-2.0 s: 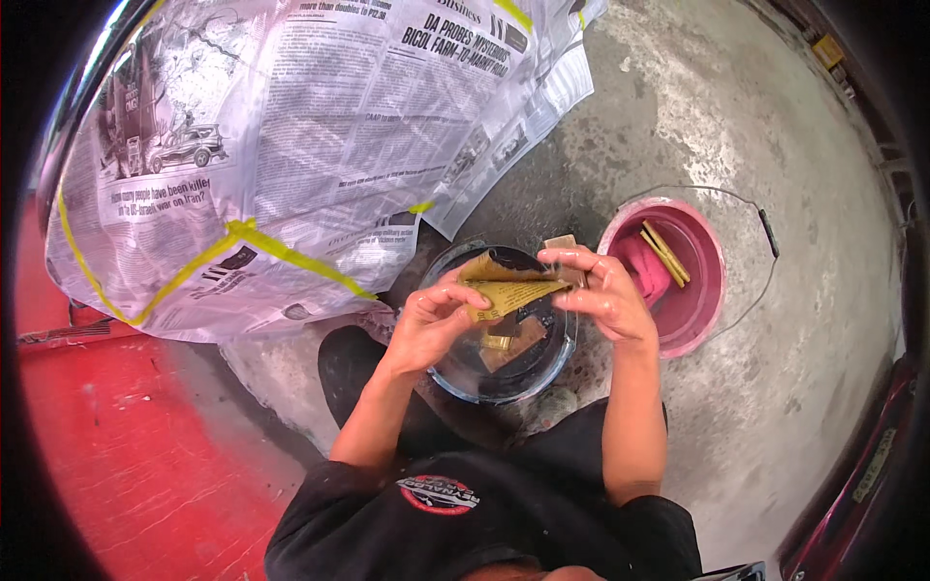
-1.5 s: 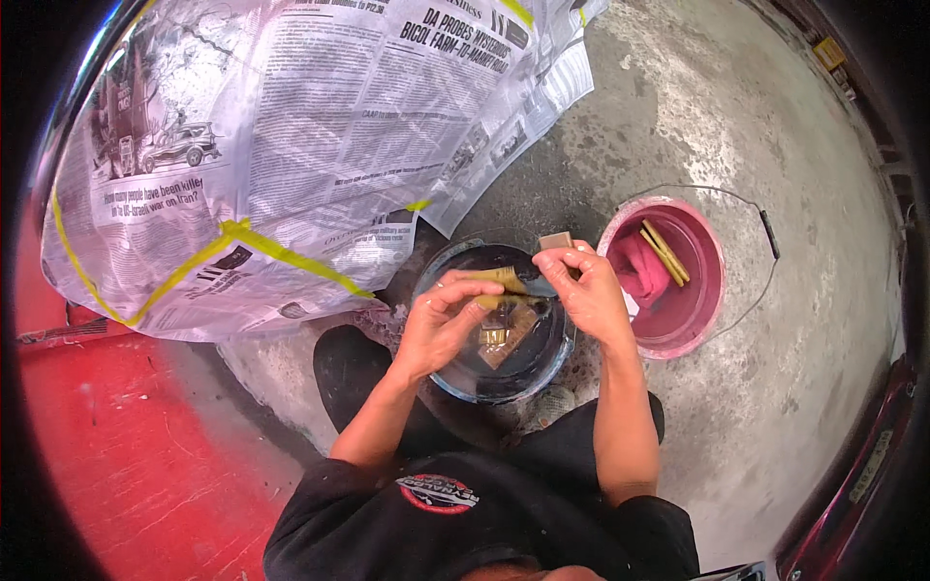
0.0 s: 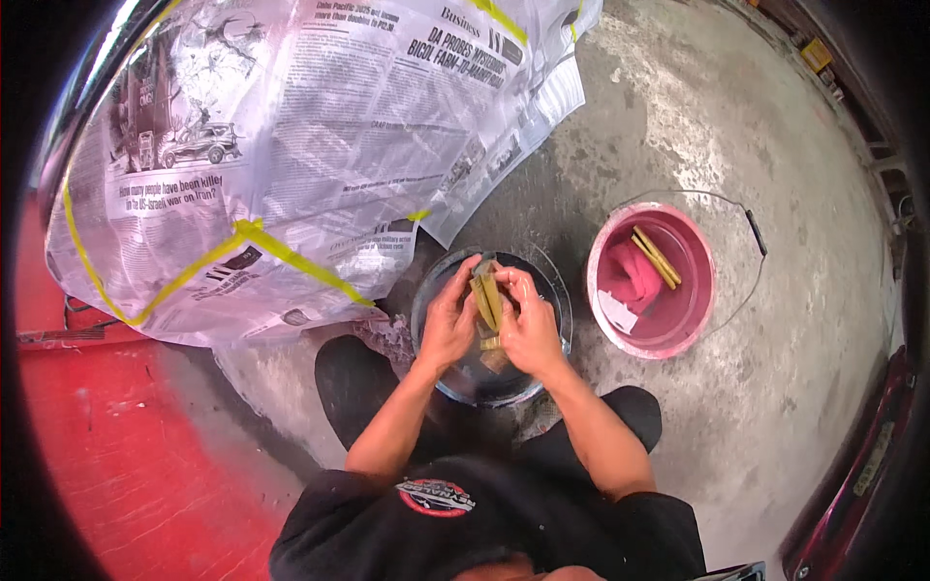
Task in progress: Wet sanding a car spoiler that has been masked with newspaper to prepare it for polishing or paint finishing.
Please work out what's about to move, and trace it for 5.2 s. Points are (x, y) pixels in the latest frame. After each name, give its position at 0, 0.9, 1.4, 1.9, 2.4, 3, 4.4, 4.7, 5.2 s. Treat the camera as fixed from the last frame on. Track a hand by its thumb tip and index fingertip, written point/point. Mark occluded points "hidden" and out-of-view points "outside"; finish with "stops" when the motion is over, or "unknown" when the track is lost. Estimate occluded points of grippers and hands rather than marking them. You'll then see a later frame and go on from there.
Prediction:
yellow sandpaper with sanding block: (487, 296) (555, 253) (511, 265) hidden hidden hidden (161, 15) hidden hidden
blue cloth: hidden hidden hidden (496, 330) (503, 321) (518, 303) (45, 241) (44, 233) (49, 231)
left hand: (476, 289)/(473, 253) (464, 328)/(459, 322) (493, 366)/(485, 351) (482, 359)/(473, 353) (525, 349)/(520, 324) (530, 303)/(508, 297) unknown
right hand: (500, 295)/(500, 268) (531, 266)/(554, 229) (509, 275)/(523, 242) (467, 313)/(464, 294) (510, 309)/(514, 297) (542, 305)/(557, 294) (164, 26)/outside unknown

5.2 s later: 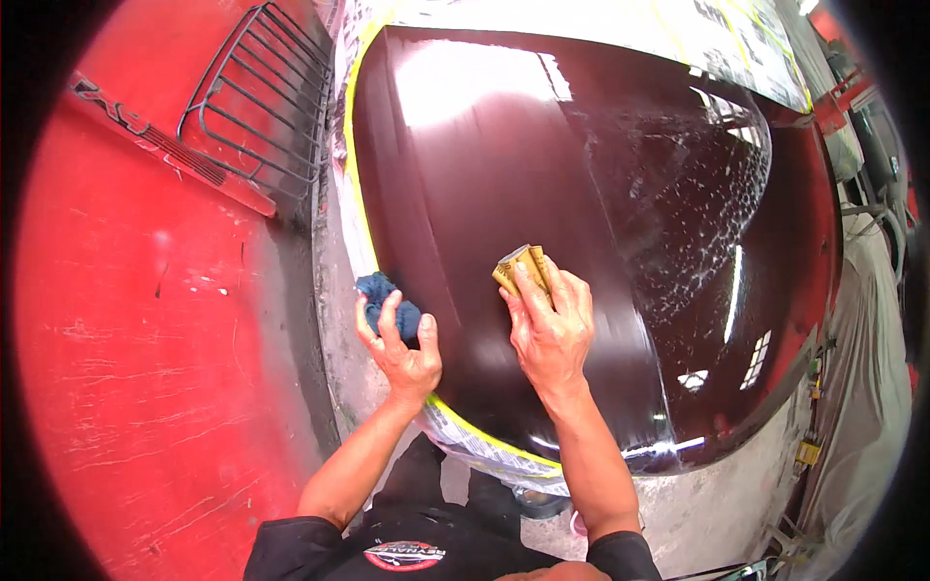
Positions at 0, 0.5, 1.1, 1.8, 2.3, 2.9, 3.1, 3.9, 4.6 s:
yellow sandpaper with sanding block: (523, 272) (497, 274) (475, 148) (471, 174) (456, 211) (467, 159) (471, 245) (485, 303) (430, 119)
blue cloth: (389, 308) (387, 306) (405, 299) (392, 302) (382, 303) (395, 300) (379, 305) (399, 310) (421, 298)
left hand: (423, 314)/(393, 290) (426, 314)/(393, 288) (441, 313)/(407, 285) (424, 309)/(392, 283) (420, 310)/(389, 283) (424, 308)/(393, 282) (419, 309)/(388, 284) (434, 321)/(405, 297) (451, 311)/(422, 285)
right hand: (510, 295)/(519, 264) (498, 290)/(488, 259) (478, 198)/(472, 155) (462, 212)/(471, 176) (462, 231)/(471, 187) (466, 193)/(462, 163) (477, 254)/(470, 222) (486, 304)/(470, 274) (441, 155)/(427, 130)

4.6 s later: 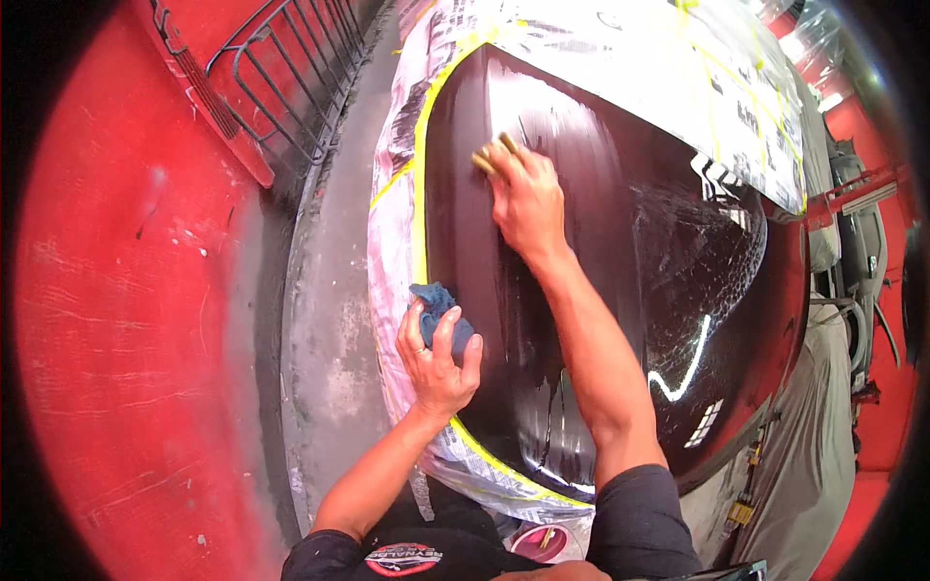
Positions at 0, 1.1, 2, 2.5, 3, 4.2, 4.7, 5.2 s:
yellow sandpaper with sanding block: (497, 154) (496, 313) (538, 271) (536, 336) (564, 257) (595, 233) (589, 178) (581, 119)
blue cloth: (443, 320) (429, 329) (414, 317) (406, 318) (413, 317) (419, 321) (429, 324) (438, 325)
left hand: (469, 336)/(449, 307) (460, 344)/(440, 318) (444, 329)/(424, 303) (435, 328)/(415, 300) (443, 329)/(423, 303) (453, 336)/(431, 308) (461, 339)/(439, 311) (466, 345)/(446, 319)
right hand: (496, 190)/(492, 164) (494, 311)/(480, 289) (533, 296)/(540, 263) (534, 341)/(543, 309) (560, 289)/(565, 257) (594, 251)/(597, 227) (589, 197)/(588, 170) (582, 142)/(579, 121)

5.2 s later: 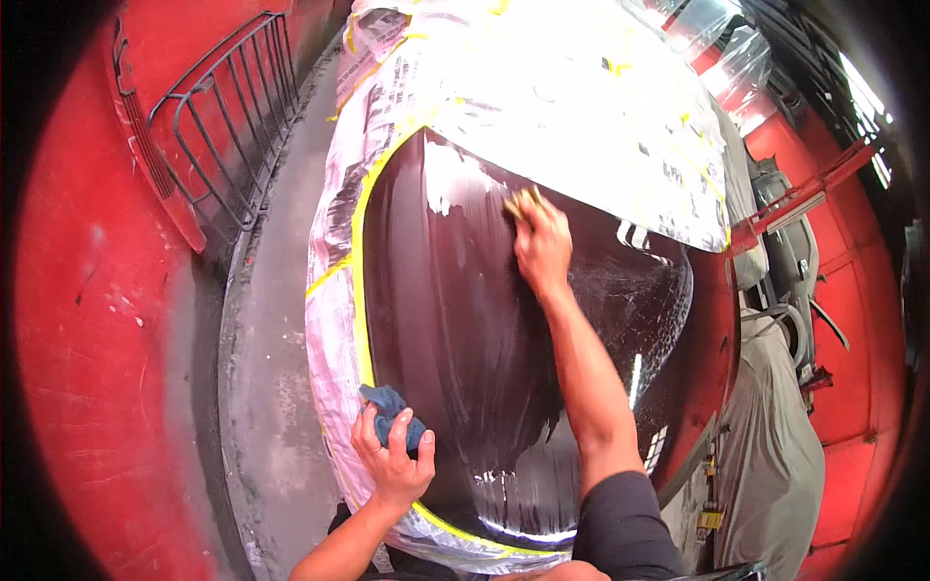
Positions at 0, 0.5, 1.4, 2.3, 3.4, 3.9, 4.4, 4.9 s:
yellow sandpaper with sanding block: (522, 203) (500, 179) (490, 210) (457, 146) (429, 196) (423, 151) (423, 175) (426, 222)
blue cloth: (392, 415) (392, 418) (389, 424) (402, 422) (408, 426) (403, 424) (391, 427) (381, 428)
left hand: (421, 431)/(400, 410) (424, 436)/(405, 414) (422, 436)/(402, 416) (436, 437)/(415, 417) (439, 440)/(420, 420) (437, 439)/(417, 419) (427, 444)/(406, 423) (418, 440)/(397, 421)
right hand: (522, 226)/(519, 205) (502, 214)/(495, 188) (490, 227)/(482, 208) (464, 166)/(462, 150) (430, 214)/(424, 195) (426, 177)/(423, 158) (435, 192)/(428, 169) (429, 230)/(425, 206)

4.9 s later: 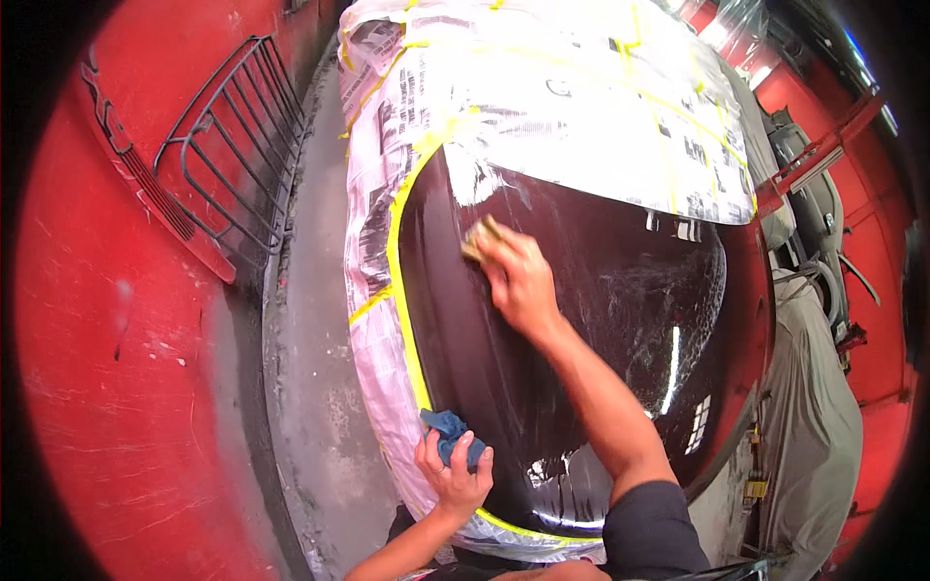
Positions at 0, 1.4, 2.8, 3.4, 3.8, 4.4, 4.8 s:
yellow sandpaper with sanding block: (482, 238) (499, 220) (560, 193) (580, 257) (584, 208) (548, 232) (534, 227)
blue cloth: (452, 439) (458, 439) (461, 435) (449, 430) (459, 429) stops
left hand: (487, 447)/(467, 432) (488, 447)/(470, 432) (494, 442)/(474, 426) (482, 438)/(462, 422) (490, 436)/(469, 419) stops
right hand: (486, 245)/(479, 222) (503, 235)/(498, 218) (565, 213)/(562, 191) (585, 276)/(579, 255) (587, 228)/(581, 211) (551, 260)/(548, 238) (542, 253)/(539, 234)

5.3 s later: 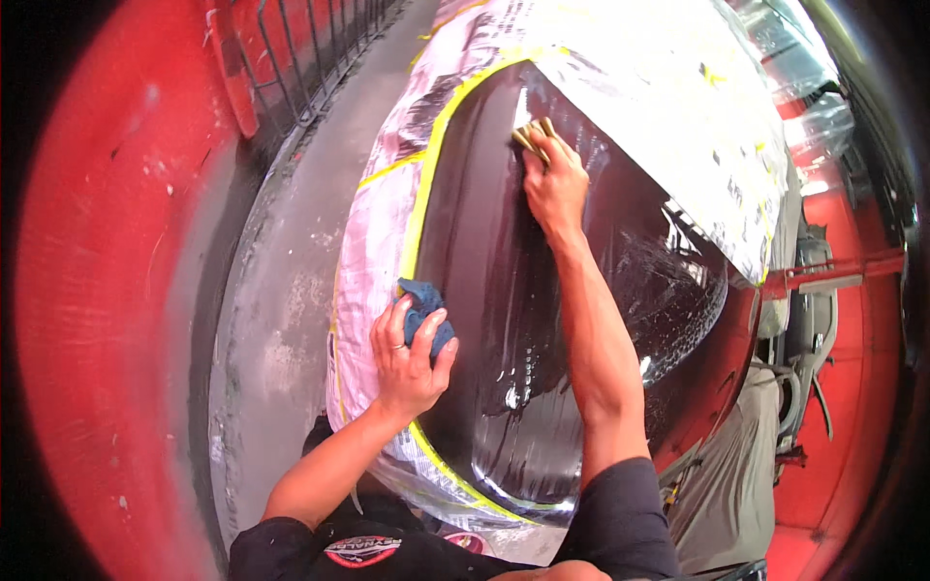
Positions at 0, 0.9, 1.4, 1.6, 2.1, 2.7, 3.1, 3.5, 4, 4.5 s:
yellow sandpaper with sanding block: (533, 138) (537, 142) (533, 140) (487, 296) (478, 295) (463, 283) (503, 238) (557, 191) (511, 229) (505, 266)
blue cloth: (426, 315) (435, 313) (435, 313) (412, 321) (409, 319) (395, 319) (399, 316) (402, 312) (388, 313) (384, 315)
left hand: (444, 341)/(434, 312) (455, 341)/(446, 311) (456, 341)/(447, 312) (439, 343)/(428, 314) (430, 341)/(420, 311) (417, 339)/(408, 310) unknown
right hand: (525, 167)/(527, 141) (530, 170)/(531, 148) (526, 167)/(527, 144) (494, 293)/(486, 270) (481, 304)/(475, 279) (468, 302)/(464, 279) (510, 258)/(516, 229) (546, 223)/(554, 202) (514, 251)/(523, 225) (497, 272)/(513, 243)

